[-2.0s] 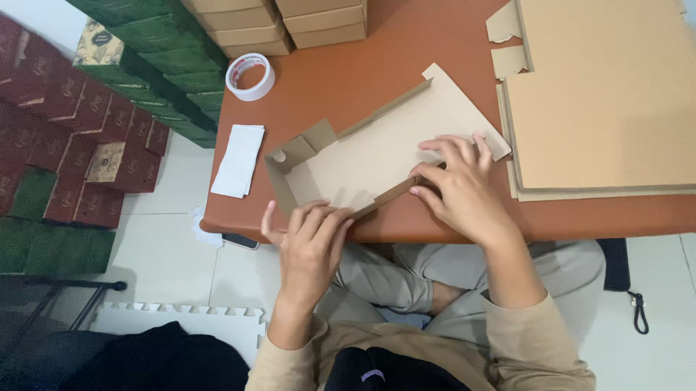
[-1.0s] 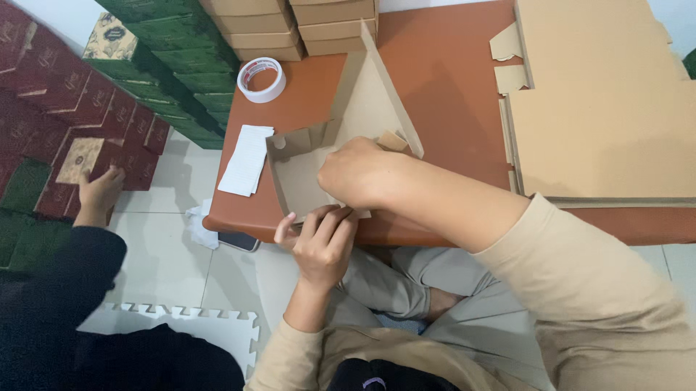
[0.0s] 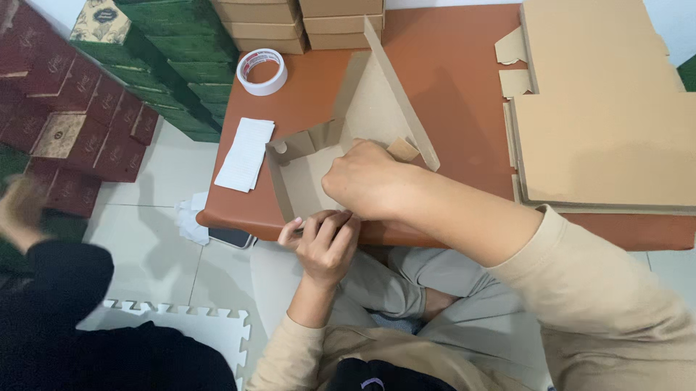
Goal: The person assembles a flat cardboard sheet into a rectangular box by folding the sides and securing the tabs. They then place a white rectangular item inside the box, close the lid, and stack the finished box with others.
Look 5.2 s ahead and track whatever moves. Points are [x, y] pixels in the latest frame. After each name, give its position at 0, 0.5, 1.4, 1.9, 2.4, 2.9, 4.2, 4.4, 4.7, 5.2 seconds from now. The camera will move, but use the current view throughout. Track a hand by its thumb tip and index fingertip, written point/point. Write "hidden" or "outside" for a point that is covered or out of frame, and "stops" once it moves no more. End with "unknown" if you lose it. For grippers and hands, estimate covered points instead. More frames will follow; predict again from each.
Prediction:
brown cardboard box with hinged lid: [343, 143] [347, 147] [347, 146] [348, 144] [351, 141] [363, 137] [360, 139] [379, 142] [378, 156] [410, 152]
left hand: [349, 211]/[352, 228] [358, 218]/[358, 230] [351, 215]/[353, 228] [349, 211]/[349, 226] [346, 213]/[351, 221] [359, 201]/[358, 221] [380, 188]/[385, 185] [402, 195]/[402, 187] [426, 203]/[423, 190] [447, 186]/[429, 178]
right hand: [357, 196]/[357, 196] [361, 202]/[359, 194] [356, 190]/[356, 196] [350, 190]/[352, 198] [363, 202]/[356, 190] [367, 195]/[365, 189] [411, 219]/[409, 211] [413, 198]/[412, 192] [419, 193]/[423, 190] [427, 196]/[425, 195]

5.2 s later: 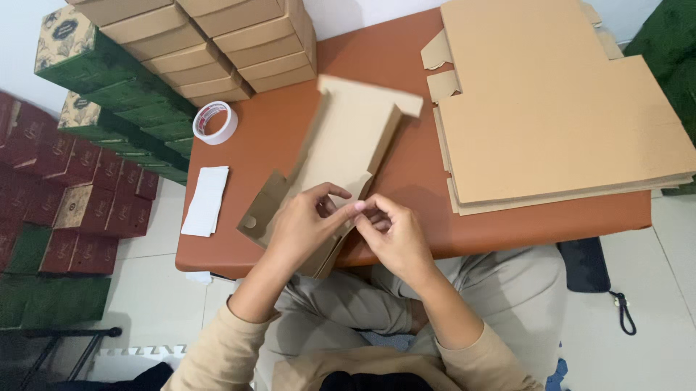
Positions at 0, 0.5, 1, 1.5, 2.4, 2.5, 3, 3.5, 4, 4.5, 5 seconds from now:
brown cardboard box with hinged lid: [326, 179] [329, 184] [304, 218] [307, 223] [314, 203] [316, 195] [326, 197] [328, 200] [310, 206] [306, 231] [304, 230]
left hand: [360, 207]/[349, 200] [376, 179]/[366, 175] [347, 203]/[344, 202] [340, 214]/[339, 213] [348, 208]/[350, 208] [349, 209]/[352, 213] [347, 214]/[351, 220] [376, 172]/[349, 186] [341, 200]/[340, 206] [350, 223]/[343, 210] [353, 222]/[349, 211]
right hand: [355, 217]/[355, 216] [361, 223]/[357, 222] [363, 211]/[359, 197] [364, 200]/[362, 190] [357, 212]/[355, 202] [358, 212]/[351, 206] [357, 216]/[361, 200] [370, 217]/[374, 209] [365, 215]/[368, 209] [357, 224]/[359, 216] [357, 225]/[360, 217]

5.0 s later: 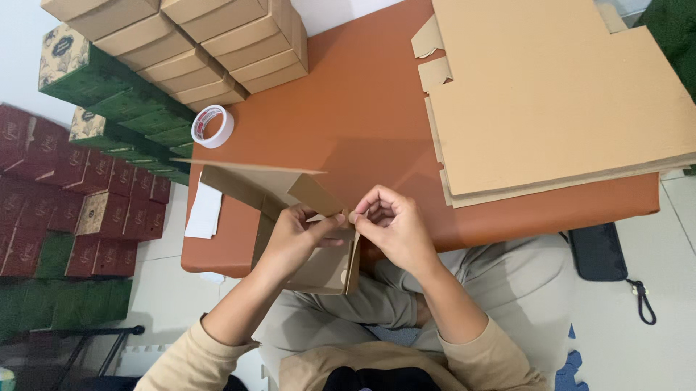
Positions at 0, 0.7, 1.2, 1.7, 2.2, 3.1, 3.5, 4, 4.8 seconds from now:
brown cardboard box with hinged lid: [299, 228] [297, 229] [297, 224] [295, 221] [306, 228] [299, 196] [295, 198] [285, 194] [276, 203]
left hand: [347, 219]/[344, 207] [345, 218]/[343, 207] [345, 221]/[349, 211] [344, 220]/[351, 223] [337, 227]/[338, 228] [271, 230]/[267, 225] [265, 244]/[255, 228] [261, 240]/[274, 227] [287, 241]/[295, 233]
right hand: [352, 221]/[355, 212] [350, 221]/[351, 208] [348, 226]/[350, 210] [332, 214]/[341, 201] [349, 222]/[355, 206] [278, 232]/[277, 229] [284, 254]/[289, 247] [307, 255]/[307, 254] [312, 242]/[304, 245]

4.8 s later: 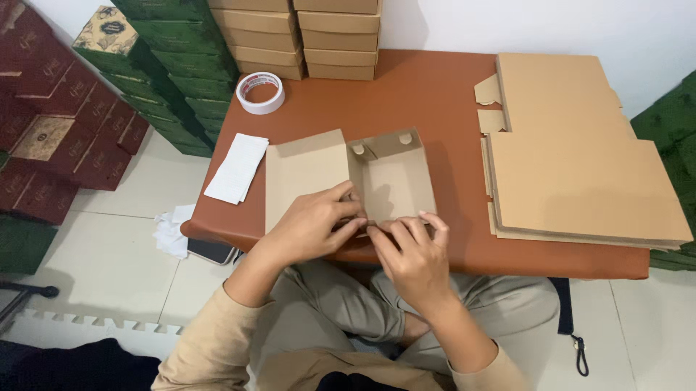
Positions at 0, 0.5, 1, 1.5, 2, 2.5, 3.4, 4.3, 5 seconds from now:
brown cardboard box with hinged lid: [353, 185] [360, 180] [362, 181] [363, 181] [360, 181] [364, 181] [372, 170] [403, 183] [405, 179]
left hand: [357, 225]/[361, 219] [367, 218]/[368, 217] [368, 216]/[368, 219] [369, 215]/[369, 215] [368, 214]/[366, 220] [373, 227]/[373, 224] [354, 179]/[310, 164] [389, 212]/[387, 202] [379, 192]/[371, 217]
right hand: [378, 232]/[373, 233] [381, 232]/[380, 242] [383, 229]/[383, 241] [382, 226]/[382, 236] [385, 227]/[379, 230] [384, 226]/[388, 215] [430, 214]/[434, 180] [391, 214]/[388, 210] [397, 219]/[399, 229]

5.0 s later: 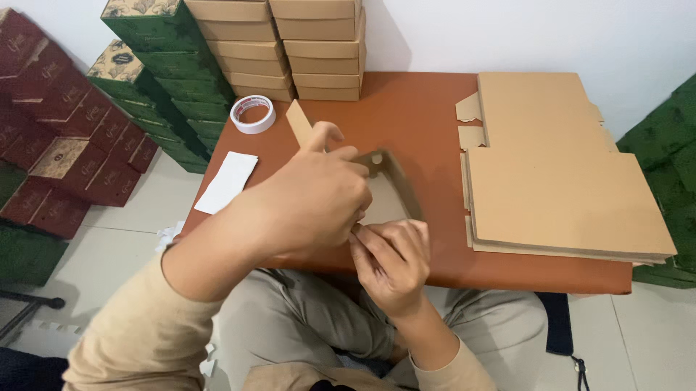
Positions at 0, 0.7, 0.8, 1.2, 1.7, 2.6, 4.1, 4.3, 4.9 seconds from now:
brown cardboard box with hinged lid: [364, 190] [377, 179] [378, 174] [366, 178] [386, 191] [381, 192] [391, 202] [390, 203] [395, 207]
left hand: [341, 202]/[335, 227] [365, 193]/[406, 171] [373, 195]/[405, 168] [376, 225]/[355, 211] [332, 220]/[330, 213] [332, 219]/[332, 221] [342, 215]/[340, 206] [345, 210]/[345, 204] [338, 199]/[338, 196]
right hand: [356, 228]/[357, 238] [374, 215]/[382, 219] [380, 210]/[392, 216] [384, 216]/[386, 200] [345, 214]/[351, 217] [345, 220]/[343, 221] [364, 211]/[365, 213] [360, 206]/[361, 207] [359, 202]/[352, 194]

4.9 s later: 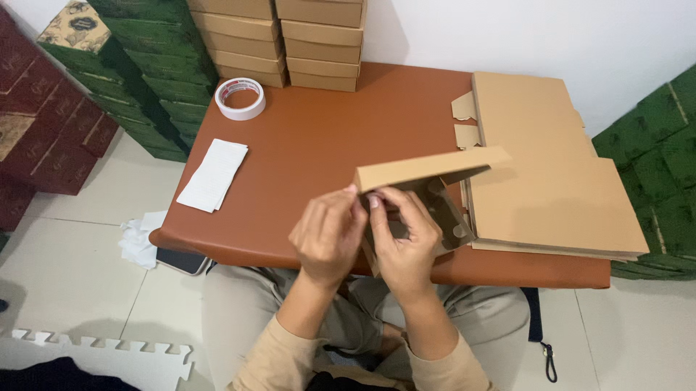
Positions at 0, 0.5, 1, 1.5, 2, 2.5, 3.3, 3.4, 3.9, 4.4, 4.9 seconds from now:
brown cardboard box with hinged lid: [415, 206] [387, 195] [380, 198] [374, 198] [375, 193] [365, 196] [367, 200] [372, 197] [389, 193] [375, 205] [375, 205]
left hand: [354, 195]/[357, 193] [329, 142]/[328, 136] [422, 214]/[404, 216] [421, 200]/[424, 203] [413, 218]/[403, 215] [397, 210]/[400, 215] [398, 223]/[407, 227] [402, 224]/[408, 224] [405, 230]/[398, 234] [403, 241]/[401, 232] [409, 237]/[413, 232]
right hand: [377, 200]/[371, 192] [462, 177]/[473, 158] [433, 201]/[439, 192] [438, 209]/[435, 201] [441, 202]/[438, 197] [420, 208]/[420, 209] [428, 219]/[427, 222] [430, 221]/[430, 226] [424, 239]/[430, 240] [429, 242]/[430, 247] [415, 241]/[430, 221]

